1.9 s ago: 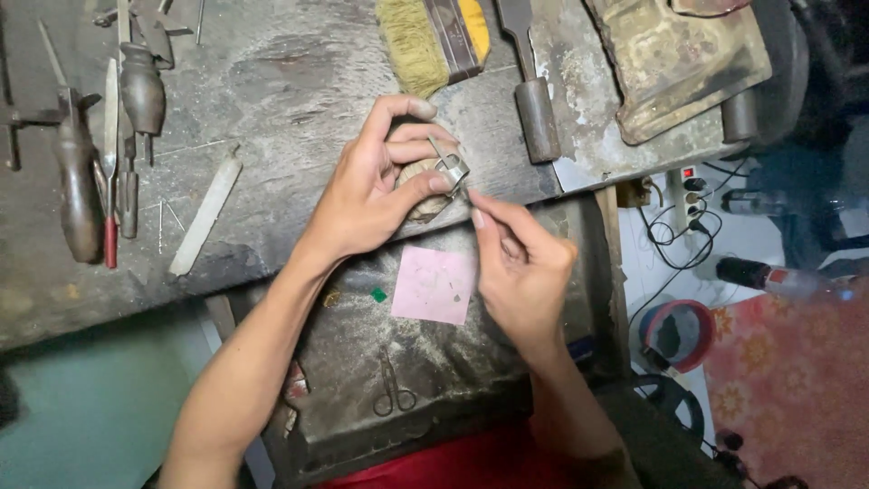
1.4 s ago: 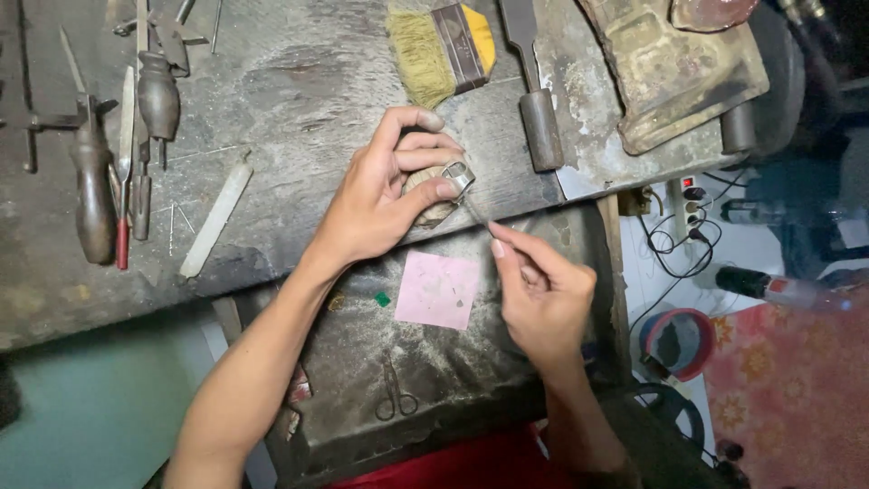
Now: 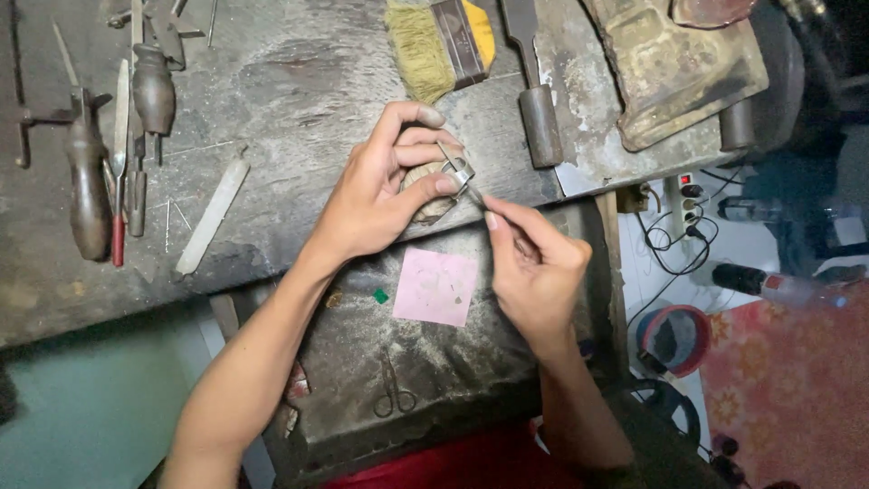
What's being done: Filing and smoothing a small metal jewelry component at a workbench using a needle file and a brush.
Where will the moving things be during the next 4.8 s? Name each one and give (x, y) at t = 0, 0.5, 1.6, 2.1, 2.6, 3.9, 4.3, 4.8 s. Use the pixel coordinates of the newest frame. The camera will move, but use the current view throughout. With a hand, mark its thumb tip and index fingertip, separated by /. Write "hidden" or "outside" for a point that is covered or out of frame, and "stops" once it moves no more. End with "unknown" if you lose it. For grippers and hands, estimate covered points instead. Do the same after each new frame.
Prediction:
thin needle file with red handle: (478, 200) (473, 186) (483, 210) (468, 184) (473, 203) (479, 215) (473, 221) (478, 234)
right hand: (492, 218)/(486, 201) (486, 204)/(482, 191) (492, 222)/(487, 207) (480, 204)/(473, 189) (483, 219)/(478, 201) (489, 235)/(484, 217) (479, 242)/(475, 221) (484, 253)/(480, 232)

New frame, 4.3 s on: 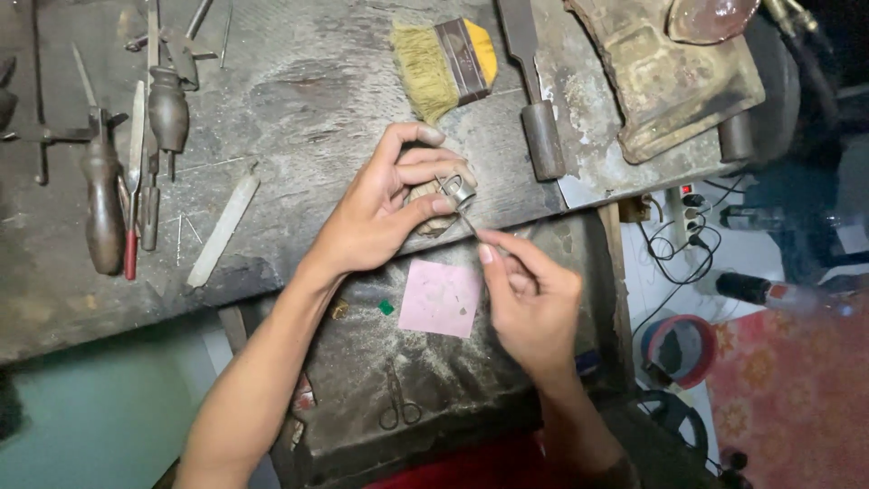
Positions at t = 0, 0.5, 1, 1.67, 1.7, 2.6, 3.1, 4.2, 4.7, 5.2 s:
thin needle file with red handle: (475, 234) (481, 246) (471, 223) (483, 252) (480, 244) (475, 224) (473, 218) (490, 227) (479, 207) (482, 226)
right hand: (482, 255)/(478, 234) (487, 265)/(483, 244) (479, 242)/(474, 222) (487, 269)/(487, 244) (486, 267)/(486, 243) (483, 242)/(481, 223) (481, 233)/(477, 216) (497, 240)/(494, 222) (489, 222)/(486, 211) (492, 245)/(487, 225)

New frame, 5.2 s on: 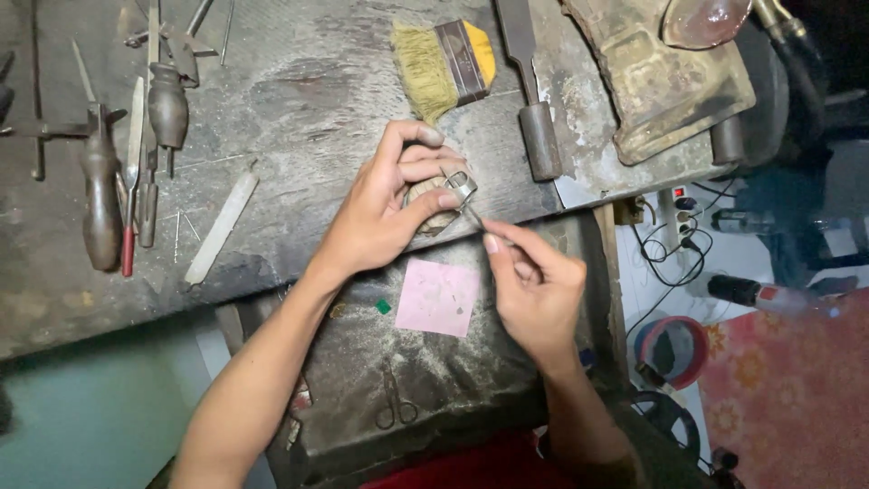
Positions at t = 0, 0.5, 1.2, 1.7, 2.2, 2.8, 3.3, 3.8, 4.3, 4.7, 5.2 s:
silver ring with square setting: (462, 186) (458, 186) (460, 188) (460, 187) (462, 189) (463, 187) (463, 188) (461, 187) (461, 186) (460, 185) (405, 159)
thin needle file with red handle: (479, 223) (480, 239) (480, 237) (479, 233) (475, 219) (487, 237) (477, 219) (481, 228) (495, 238) (509, 252) (458, 188)
left hand: (460, 196)/(439, 147) (456, 199)/(436, 149) (453, 199)/(436, 148) (454, 199)/(437, 147) (456, 198)/(440, 148) (459, 201)/(441, 147) (458, 199)/(437, 148) (459, 198)/(438, 146) (459, 199)/(438, 148) (459, 193)/(435, 144) (377, 131)/(399, 135)
right hand: (489, 242)/(484, 222) (489, 259)/(483, 239) (484, 260)/(482, 237) (483, 253)/(479, 236) (478, 236)/(475, 214) (488, 256)/(486, 234) (480, 231)/(476, 216) (487, 242)/(484, 226) (503, 254)/(500, 236) (521, 267)/(518, 250) (479, 205)/(476, 192)

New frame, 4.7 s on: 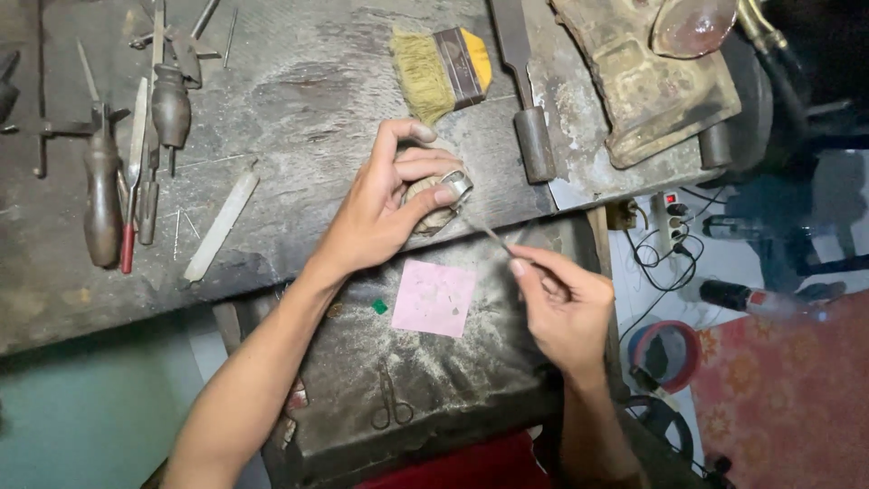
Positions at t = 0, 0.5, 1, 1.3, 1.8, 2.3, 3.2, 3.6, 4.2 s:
silver ring with square setting: (458, 183) (404, 159) (390, 155) (410, 145) (382, 258) (396, 284) (385, 284) (408, 293) (412, 254)
thin needle file with red handle: (505, 247) (459, 182) (441, 196) stops
wide yellow paintbrush: (441, 72) (441, 72) (431, 71) (423, 63) (424, 107) (452, 280) (509, 219) (494, 70) (469, 18)
left hand: (456, 191)/(433, 144) (377, 131)/(398, 135) (374, 132)/(387, 161) (398, 150)/(413, 132) (390, 266)/(387, 265) (382, 280)/(409, 259) (387, 292)/(406, 265) (428, 304)/(414, 295) (412, 261)/(382, 251)
right hand: (516, 265)/(514, 248) (476, 204)/(472, 190) (480, 121)/(426, 31) (470, 109)/(417, 17) (449, 118)/(455, 109) (472, 294)/(489, 262) (525, 234)/(566, 185) (514, 81)/(541, 29) (431, 258)/(441, 255)

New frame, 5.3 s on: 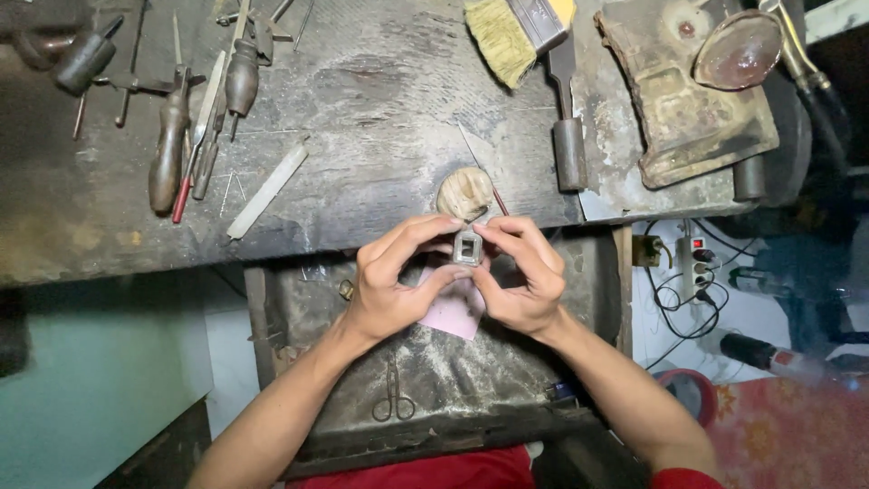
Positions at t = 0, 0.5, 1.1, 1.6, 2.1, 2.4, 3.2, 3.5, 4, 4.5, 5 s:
left hand: (465, 262)/(456, 223) (465, 257)/(458, 225) (465, 258)/(452, 222) (465, 259)/(450, 219) (458, 257)/(438, 207) (457, 252)/(437, 203) (457, 259)/(435, 201) (456, 254)/(439, 200) (453, 249)/(428, 197) stops

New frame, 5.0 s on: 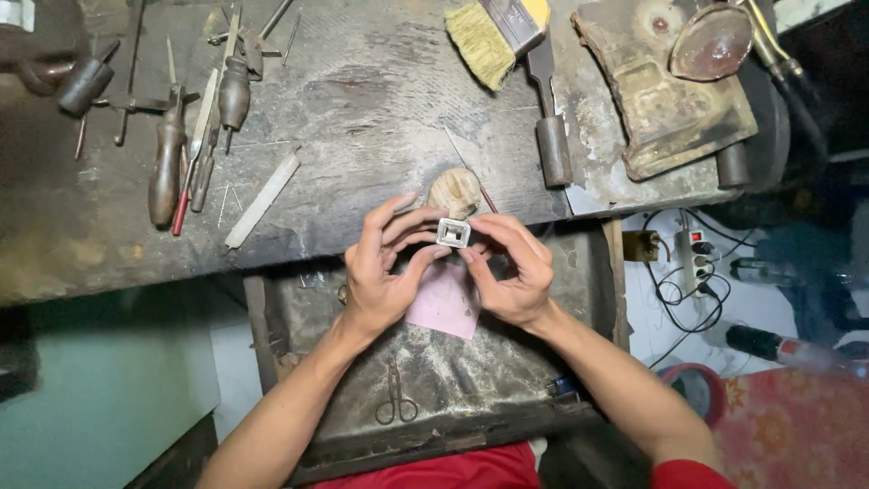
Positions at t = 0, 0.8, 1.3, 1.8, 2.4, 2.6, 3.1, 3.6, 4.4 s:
right hand: (463, 243)/(470, 222) (463, 242)/(470, 221) (462, 241)/(469, 220) (462, 242)/(468, 219) (461, 244)/(471, 230) (461, 243)/(469, 232) (461, 243)/(469, 230) (467, 249)/(489, 228) (467, 249)/(496, 222)

